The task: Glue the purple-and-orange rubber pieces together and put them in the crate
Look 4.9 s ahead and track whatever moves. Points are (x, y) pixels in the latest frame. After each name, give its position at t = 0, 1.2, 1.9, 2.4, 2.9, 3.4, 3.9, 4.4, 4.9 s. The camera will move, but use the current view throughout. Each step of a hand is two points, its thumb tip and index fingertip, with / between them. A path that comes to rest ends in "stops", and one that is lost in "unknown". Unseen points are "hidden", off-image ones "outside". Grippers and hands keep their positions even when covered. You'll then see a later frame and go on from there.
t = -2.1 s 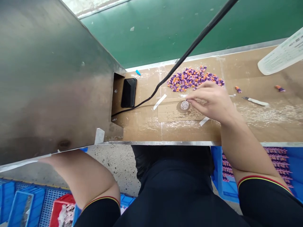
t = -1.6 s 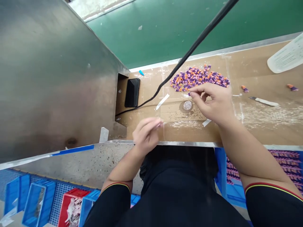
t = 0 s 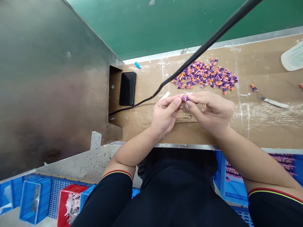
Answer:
purple-and-orange rubber piece: (186, 99) (186, 100) (187, 99) (187, 99) (191, 95) (233, 115) (234, 112) hidden hidden
small pink rubber piece: (183, 98) (184, 100) (185, 99) (185, 99) (188, 94) (231, 114) (231, 112) hidden hidden
left hand: (182, 100)/(182, 97) (184, 103)/(185, 99) (184, 106)/(184, 99) (183, 108)/(184, 99) (179, 105)/(181, 94) (173, 99)/(178, 91) (174, 94)/(175, 90) (177, 103)/(174, 98) (183, 109)/(180, 102)
right hand: (185, 102)/(184, 102) (184, 103)/(183, 105) (184, 103)/(182, 106) (186, 102)/(183, 104) (191, 96)/(189, 93) (235, 114)/(226, 110) (229, 112)/(230, 108) (256, 179)/(251, 176) (234, 179)/(231, 177)

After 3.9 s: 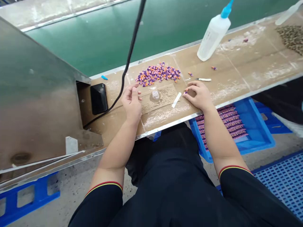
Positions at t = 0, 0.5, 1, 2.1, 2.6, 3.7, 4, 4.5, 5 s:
left hand: (134, 85)/(138, 86) (139, 91)/(137, 90) (144, 93)/(143, 92) (142, 95)/(142, 93) (187, 128)/(190, 125) (160, 138)/(157, 136) (159, 139)/(158, 136) (160, 137)/(158, 137) (160, 136)/(161, 136)
right hand: (183, 94)/(183, 92) (225, 139)/(222, 139) (213, 148)/(212, 148) unknown

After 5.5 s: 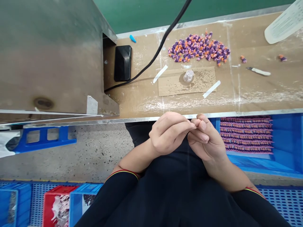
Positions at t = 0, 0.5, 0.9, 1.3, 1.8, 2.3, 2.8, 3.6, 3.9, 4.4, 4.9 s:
left hand: (193, 126)/(193, 125) (192, 123)/(191, 124) (191, 122)/(190, 125) (192, 126)/(190, 125) (191, 124)/(188, 123) (190, 123)/(187, 125) (187, 121)/(186, 121) (188, 117)/(186, 116) (188, 119)/(185, 120) (192, 127)/(188, 126) (191, 121)/(188, 120)
right hand: (199, 122)/(200, 120) (194, 121)/(199, 123) (194, 122)/(199, 124) (198, 122)/(202, 120) (195, 123)/(201, 122) (194, 122)/(198, 122) (193, 118)/(196, 119) (191, 116)/(194, 118) (191, 118)/(194, 118) (195, 115)/(197, 118) (198, 117)/(198, 116)

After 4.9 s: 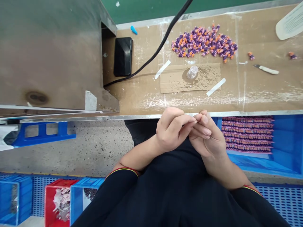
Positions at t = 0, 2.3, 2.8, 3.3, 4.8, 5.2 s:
purple-and-orange rubber piece: hidden (196, 64) (192, 68) (202, 65) (189, 51) (188, 51)
right hand: (203, 117)/(203, 116) (197, 65)/(194, 68) (193, 68)/(188, 72) (204, 65)/(201, 68) (189, 54)/(186, 52) (187, 55)/(185, 55)

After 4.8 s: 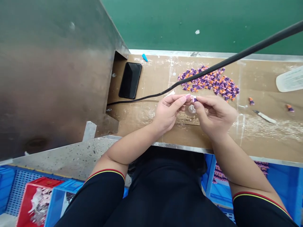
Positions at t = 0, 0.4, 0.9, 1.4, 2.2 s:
purple-and-orange rubber piece: (195, 100) (193, 100) (194, 102) (198, 100) (239, 103)
small pink rubber piece: (188, 98) (190, 100) (192, 102) (196, 100) (236, 103)
left hand: (190, 95)/(188, 97) (192, 100)/(191, 99) (197, 103)/(195, 104) (198, 107)/(200, 102) (197, 110)/(198, 93)
right hand: (194, 103)/(191, 101) (192, 103)/(190, 103) (193, 104)/(190, 107) (195, 103)/(192, 103) (234, 109)/(233, 103)

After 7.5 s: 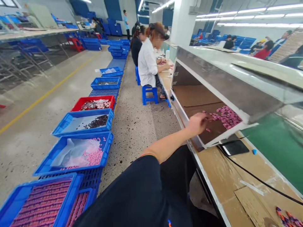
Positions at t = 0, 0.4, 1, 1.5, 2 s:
small pink rubber piece: hidden hidden (298, 215) (290, 213) (289, 209)
left hand: (210, 120)/(211, 121) (264, 218)/(265, 218) (292, 217)/(300, 221) outside/(283, 214) (302, 214)/(285, 210)

